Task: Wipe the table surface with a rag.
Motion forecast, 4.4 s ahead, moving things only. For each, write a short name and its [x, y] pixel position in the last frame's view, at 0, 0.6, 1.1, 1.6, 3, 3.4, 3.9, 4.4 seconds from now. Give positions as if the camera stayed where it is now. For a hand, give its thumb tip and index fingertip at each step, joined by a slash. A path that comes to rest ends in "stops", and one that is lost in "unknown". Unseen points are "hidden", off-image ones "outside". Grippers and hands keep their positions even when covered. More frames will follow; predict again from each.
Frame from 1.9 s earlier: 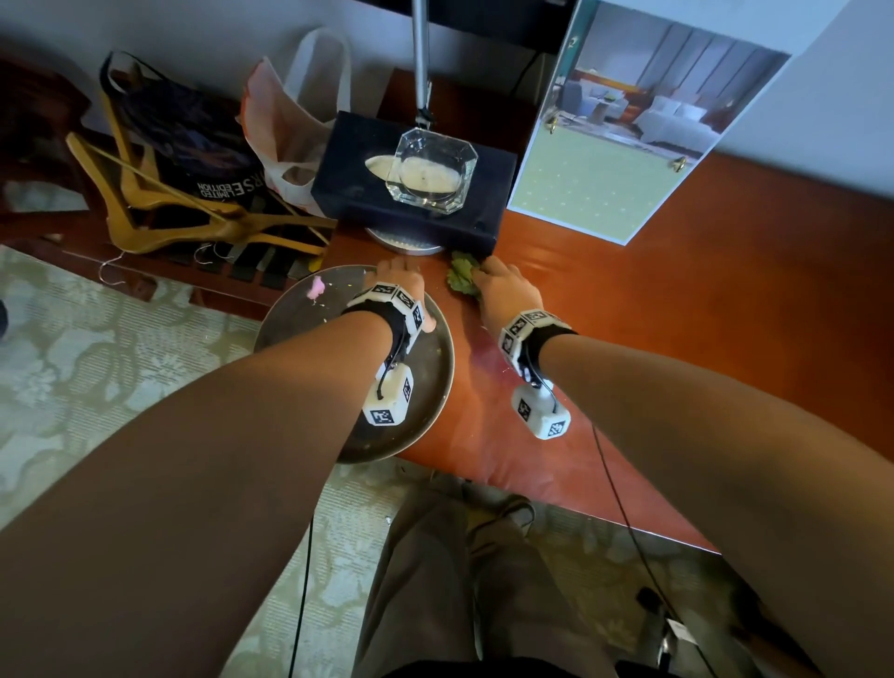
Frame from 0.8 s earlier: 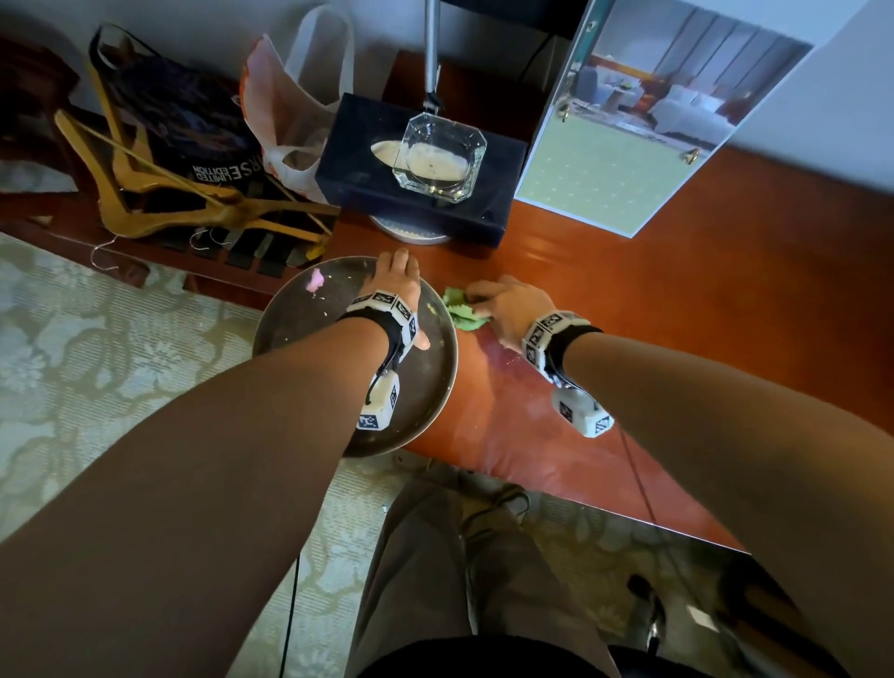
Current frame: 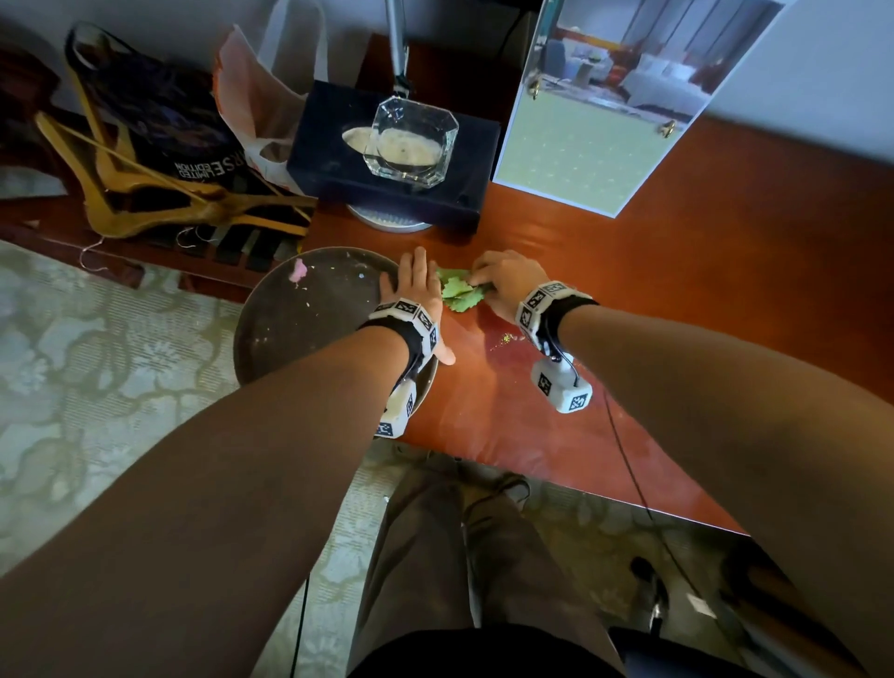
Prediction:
green rag: [460, 291] [517, 376] [553, 243] [527, 361] [570, 375] [699, 313] [598, 367] [762, 345]
left hand: [448, 363]/[425, 262] [474, 355]/[460, 263] [475, 364]/[470, 261] [471, 359]/[473, 265] [520, 404]/[521, 312] [558, 371]/[550, 301] [546, 361]/[551, 301] [584, 366]/[603, 322]
right hand: [486, 291]/[466, 288] [535, 359]/[522, 357] [574, 265]/[556, 248] [562, 352]/[536, 346] [606, 378]/[582, 367] [714, 336]/[708, 310] [630, 366]/[605, 350] [778, 378]/[771, 346]

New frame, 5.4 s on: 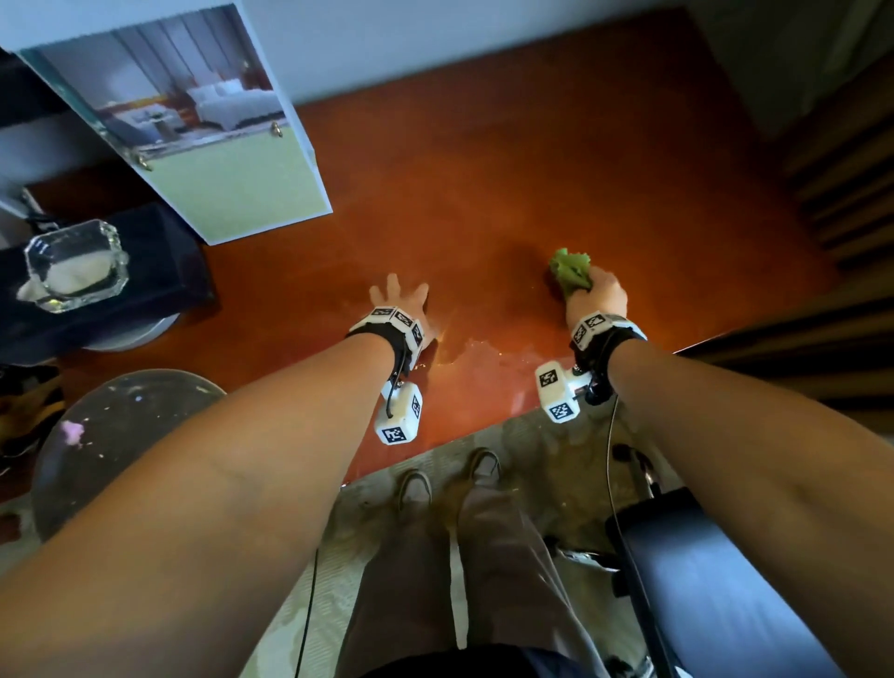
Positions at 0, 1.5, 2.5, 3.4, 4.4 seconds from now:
green rag: [570, 271] [556, 341] [384, 390] [437, 376] [293, 410]
round dark tray: [128, 459] [128, 459] [128, 459] [128, 459] [144, 483]
left hand: [437, 328]/[426, 284] [439, 416]/[416, 318] [381, 445]/[325, 363] [380, 464]/[321, 382] [181, 578]/[189, 570]
right hand: [588, 295]/[578, 269] [577, 367]/[563, 333] [413, 387]/[386, 376] [464, 391]/[446, 375] [319, 429]/[306, 406]

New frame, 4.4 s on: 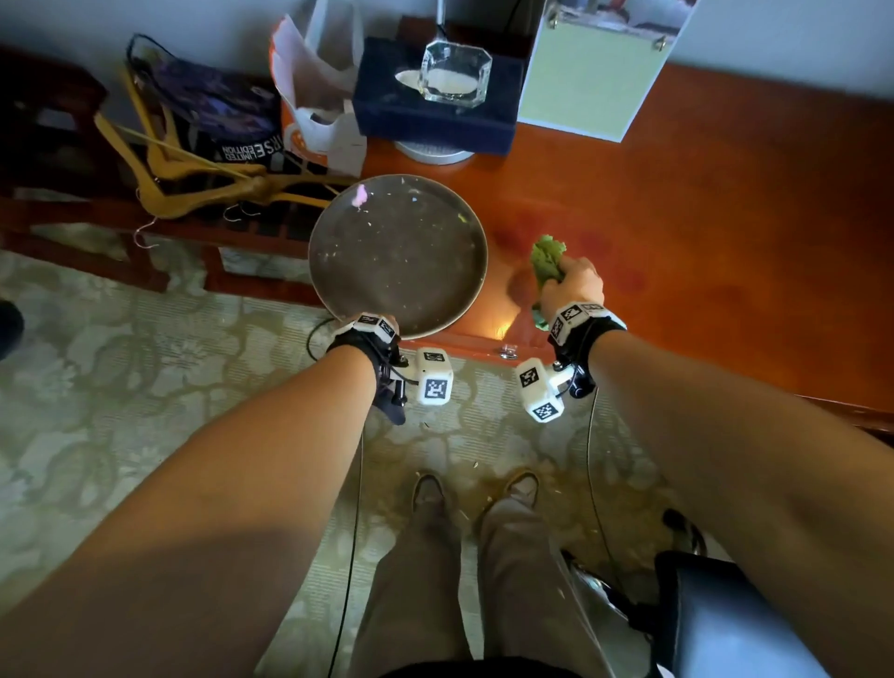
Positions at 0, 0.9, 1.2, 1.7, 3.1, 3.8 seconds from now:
green rag: [546, 261] [640, 304] [629, 309] [577, 289] [597, 295] [453, 220]
round dark tray: [398, 257] [459, 361] [508, 433] [523, 440] [506, 358] [393, 263]
left hand: [397, 336]/[405, 335] [381, 331]/[383, 328] [450, 382]/[446, 374] [483, 378]/[474, 377] [428, 316]/[430, 321] [313, 223]/[320, 232]
right hand: [562, 285]/[552, 266] [657, 333]/[639, 303] [654, 335]/[630, 308] [593, 306]/[580, 291] [611, 298]/[600, 276] [464, 214]/[453, 206]

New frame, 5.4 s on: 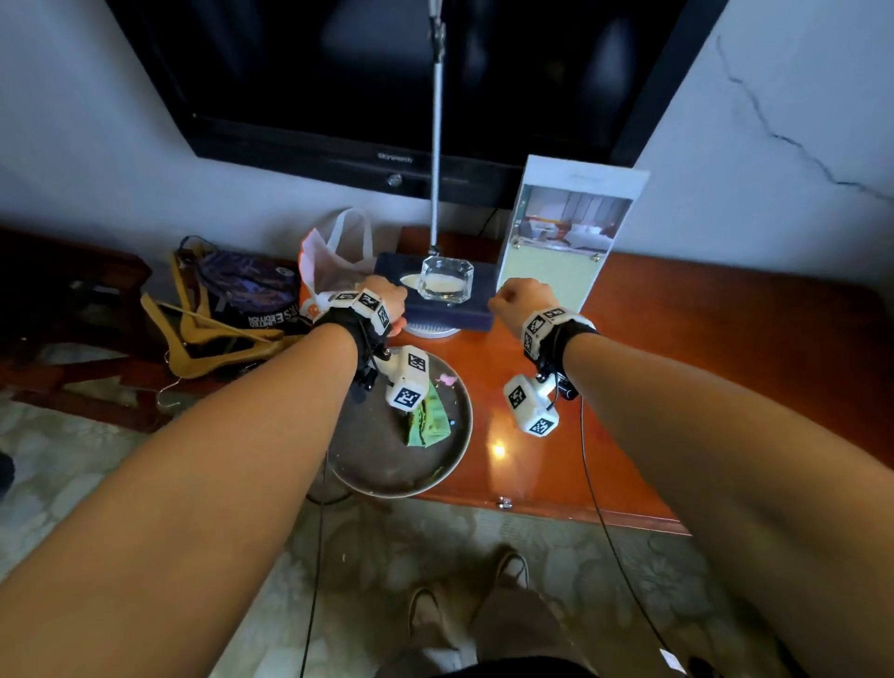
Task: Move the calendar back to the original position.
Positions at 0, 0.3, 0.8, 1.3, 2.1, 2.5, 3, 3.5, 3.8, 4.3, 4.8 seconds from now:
standing desk calendar: [563, 238] [563, 238] [554, 237] [558, 241] [652, 246] [781, 266] [893, 285] outside [892, 283] [870, 285] [875, 279]
left hand: [404, 288]/[404, 298] [488, 224]/[491, 234] [546, 162]/[495, 187] [544, 153]/[515, 170] [669, 128]/[632, 154] [864, 135]/[808, 162] outside outside outside outside outside
right hand: [493, 299]/[495, 306] [588, 251]/[587, 261] [645, 202]/[649, 208] [628, 171]/[625, 188] [770, 143]/[762, 173] outside outside outside outside outside outside

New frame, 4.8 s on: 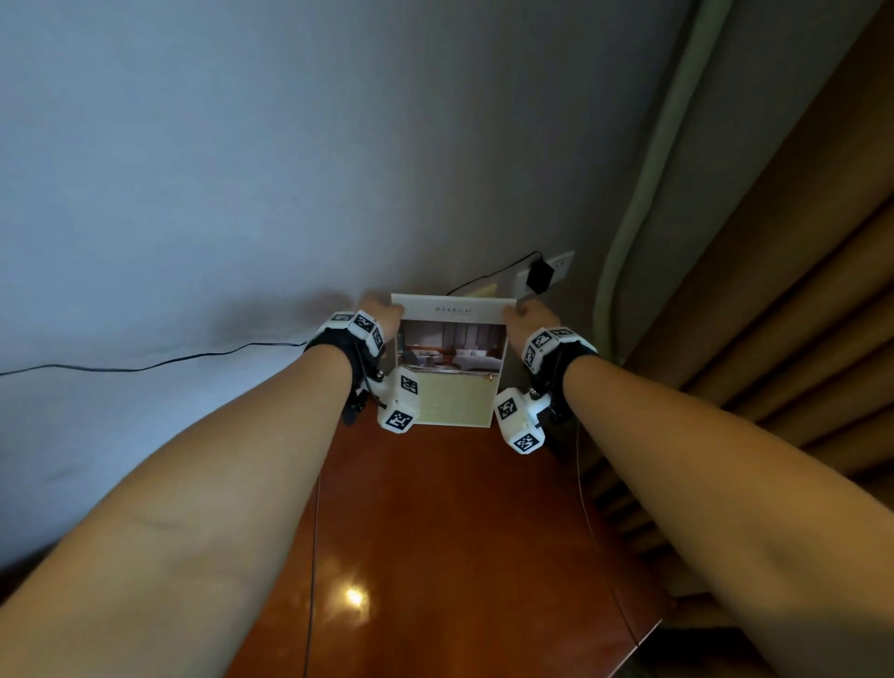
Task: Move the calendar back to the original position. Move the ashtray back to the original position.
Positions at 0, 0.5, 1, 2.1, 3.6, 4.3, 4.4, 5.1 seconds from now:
clear glass ashtray: outside outside outside outside outside [121, 655] [209, 624] [425, 478]
left hand: [399, 308]/[396, 317] [310, 376]/[308, 377] outside outside outside outside/[47, 644] [169, 656]/[156, 604] [403, 478]/[383, 481]
right hand: [507, 307]/[516, 317] [411, 368]/[410, 381] [95, 562]/[117, 554] outside outside [160, 622]/[178, 578] [249, 593]/[261, 553] [449, 467]/[447, 446]

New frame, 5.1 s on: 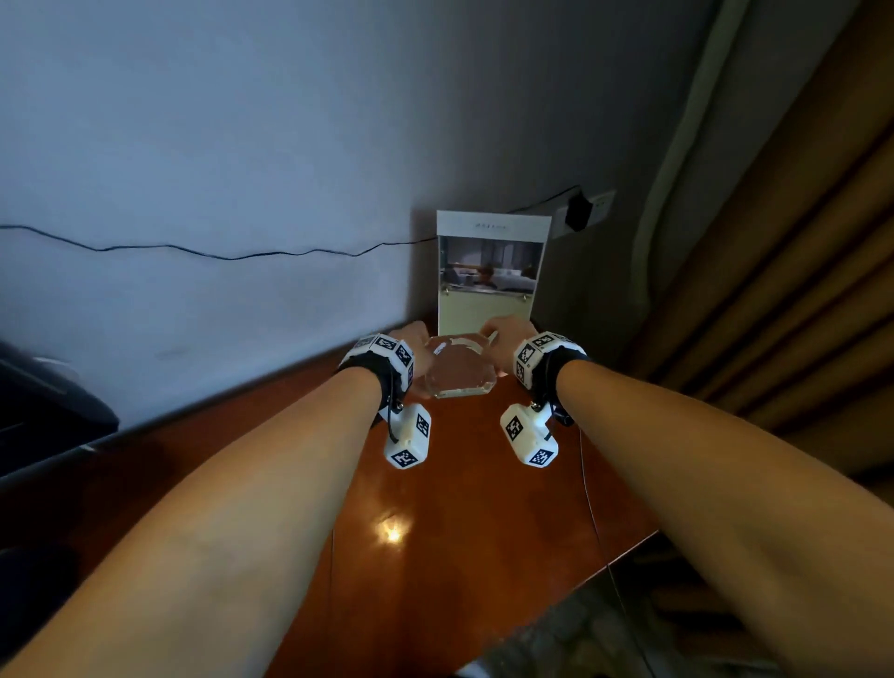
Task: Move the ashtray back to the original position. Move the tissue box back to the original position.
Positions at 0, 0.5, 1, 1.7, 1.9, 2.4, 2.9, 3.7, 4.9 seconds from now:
clear glass ashtray: [460, 366] [455, 373] [455, 386] stops
dark blue tissue box: [28, 587] [28, 587] [28, 587] [28, 587] [28, 587] [28, 587] [28, 587] outside outside
left hand: [440, 363]/[423, 366] [435, 377]/[433, 369] [437, 395]/[433, 388] [386, 341]/[373, 333] [342, 332]/[327, 324] [155, 377]/[145, 359] outside outside outside
right hand: [482, 355]/[481, 339] [467, 360]/[470, 355] [470, 366]/[468, 365] [434, 330]/[434, 327] [401, 316]/[403, 314] [246, 353]/[246, 334] [19, 470]/[36, 445] outside outside/[51, 548]

